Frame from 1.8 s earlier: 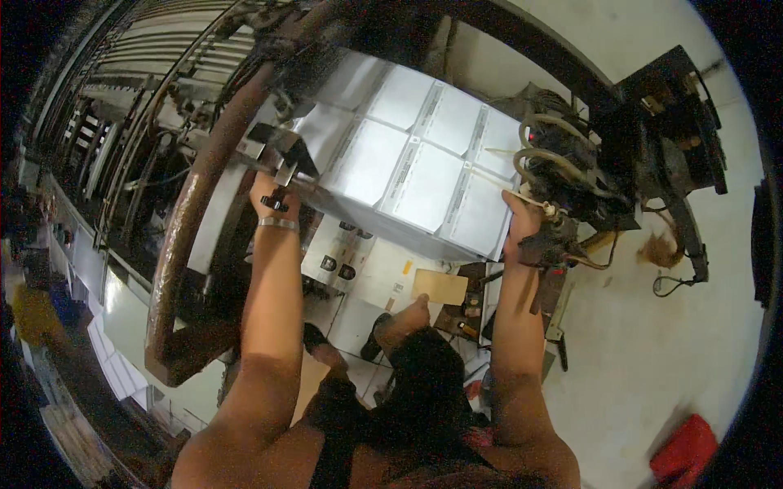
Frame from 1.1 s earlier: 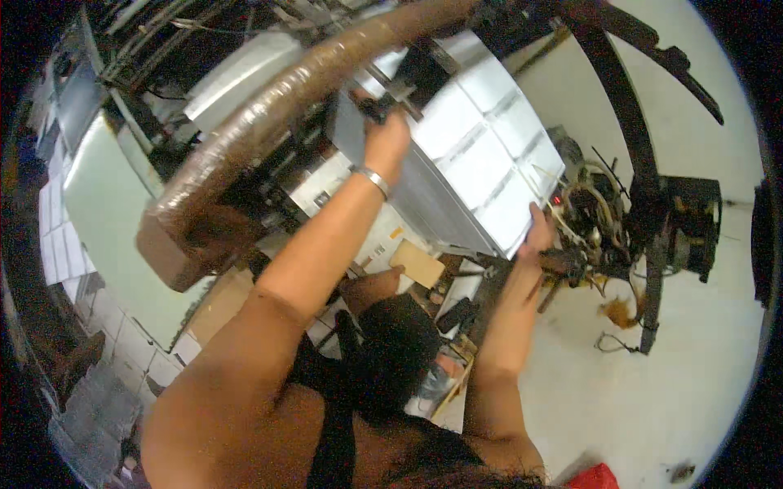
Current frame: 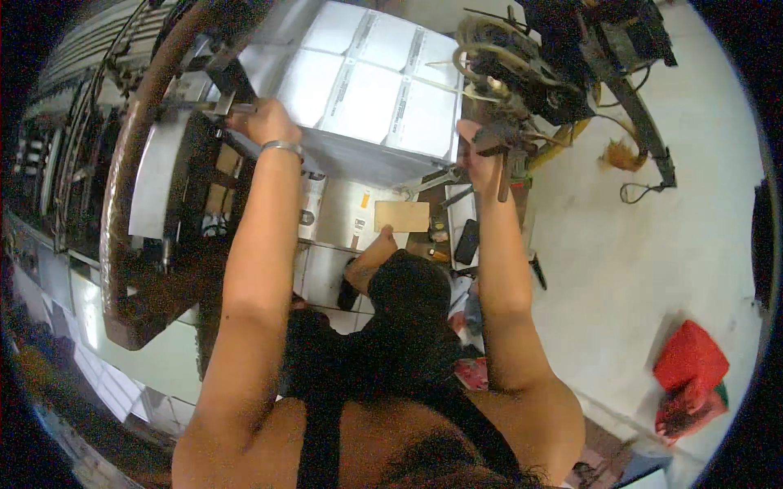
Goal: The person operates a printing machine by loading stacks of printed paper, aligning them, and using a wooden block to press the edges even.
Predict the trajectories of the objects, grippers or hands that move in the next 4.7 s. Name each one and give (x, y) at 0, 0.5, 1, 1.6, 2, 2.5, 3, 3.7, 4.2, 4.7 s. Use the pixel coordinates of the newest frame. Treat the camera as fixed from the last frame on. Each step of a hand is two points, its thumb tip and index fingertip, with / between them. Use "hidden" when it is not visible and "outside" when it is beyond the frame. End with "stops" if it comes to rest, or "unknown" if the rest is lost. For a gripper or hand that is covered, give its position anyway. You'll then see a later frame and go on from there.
flat wooden block: (403, 216) (401, 215) (426, 203) (462, 99) (457, 109) (425, 119) (421, 95) (419, 102) (356, 159) (329, 147)
left hand: (270, 97)/(245, 102) (234, 121)/(228, 122) (230, 112)/(219, 107) (223, 125)/(208, 117) (227, 124)/(217, 114) (222, 115)/(202, 113) (214, 117)/(201, 105) (194, 108)/(184, 105) (214, 162)/(213, 159) (322, 300)/(323, 302)
right hand: (463, 122)/(454, 121) (408, 228)/(402, 209) (423, 230)/(431, 200) (453, 120)/(457, 108) (453, 126)/(461, 117) (421, 150)/(435, 134) (419, 117)/(431, 107) (410, 123)/(424, 108) (347, 178)/(361, 161) (342, 159)/(352, 133)

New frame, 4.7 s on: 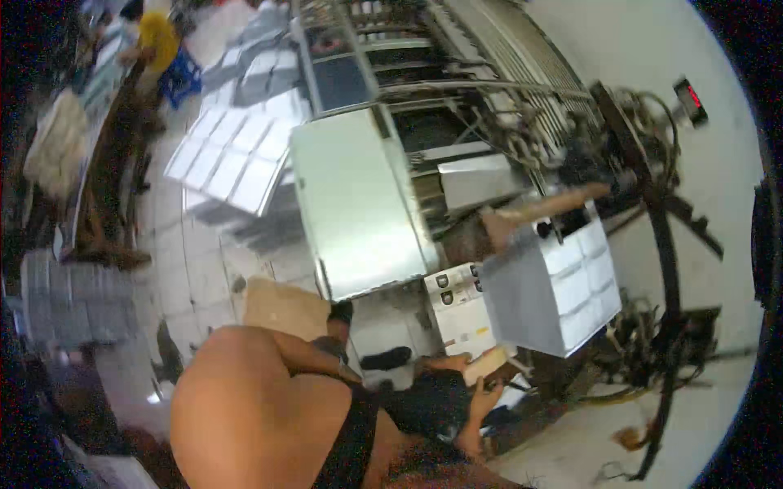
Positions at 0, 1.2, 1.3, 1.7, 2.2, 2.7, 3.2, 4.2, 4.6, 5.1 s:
bundle of printed white sheets: (229, 156) (229, 156) (229, 156) (240, 158) (238, 157) (234, 154) (201, 147) (320, 194) (312, 192) (340, 151)
left hand: (361, 389)/(356, 387) (351, 349)/(353, 344) (308, 321)/(310, 319) (285, 360)/(286, 364) (279, 346)/(283, 348) (272, 352)/(277, 355) (194, 245)/(218, 242) (223, 146)/(231, 148) (233, 138)/(226, 151) (192, 118)/(212, 116)
right hand: (480, 378)/(499, 377) (259, 217)/(268, 199) (259, 195)/(275, 187) (295, 169)/(311, 186) (295, 148)/(289, 165) (282, 161)/(287, 154) (263, 142)/(269, 128) (415, 239)/(425, 229) (404, 208)/(429, 218) (518, 256)/(514, 242)

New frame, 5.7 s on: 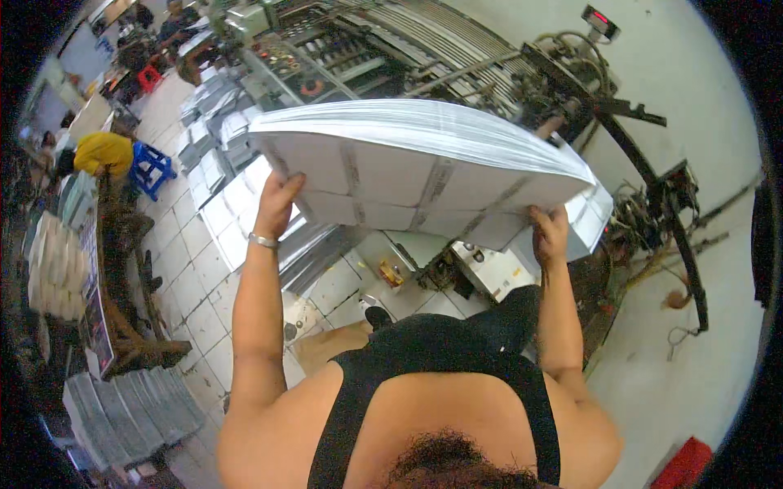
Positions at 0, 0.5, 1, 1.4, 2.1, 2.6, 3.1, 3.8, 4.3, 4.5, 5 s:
bundle of printed white sheets: (422, 183) (426, 182) (433, 184) (434, 182) (433, 180) (434, 180) (440, 170) (415, 214) (415, 252) stops
left hand: (300, 177)/(301, 159) (317, 176)/(314, 162) (327, 177)/(323, 160) (331, 174)/(326, 158) (317, 165)/(315, 153) (319, 167)/(319, 152) (329, 163)/(329, 145) (310, 164)/(309, 168) (357, 180)/(345, 183) (363, 179)/(346, 183) (271, 201)/(310, 220)
right hand: (534, 211)/(540, 189) (526, 215)/(541, 194) (527, 222)/(544, 201) (528, 219)/(540, 205) (528, 217)/(543, 203) (529, 227)/(544, 215) (533, 221)/(541, 210) (496, 274)/(505, 262) (482, 302)/(478, 296) (482, 302)/(484, 294) (484, 300)/(487, 289)

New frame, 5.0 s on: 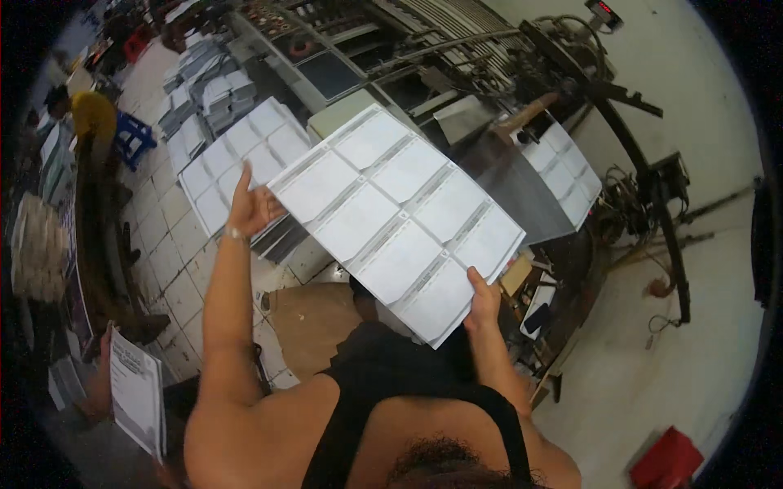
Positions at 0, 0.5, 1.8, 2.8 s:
bundle of printed white sheets: (403, 214) (398, 216) (564, 306) (551, 218)
left hand: (251, 162)/(291, 182) (275, 198)/(279, 196) (554, 225)/(555, 224) (517, 172)/(515, 175)
right hand: (471, 270)/(473, 260) (465, 268)/(468, 260) (560, 382)/(555, 371) (595, 292)/(588, 289)

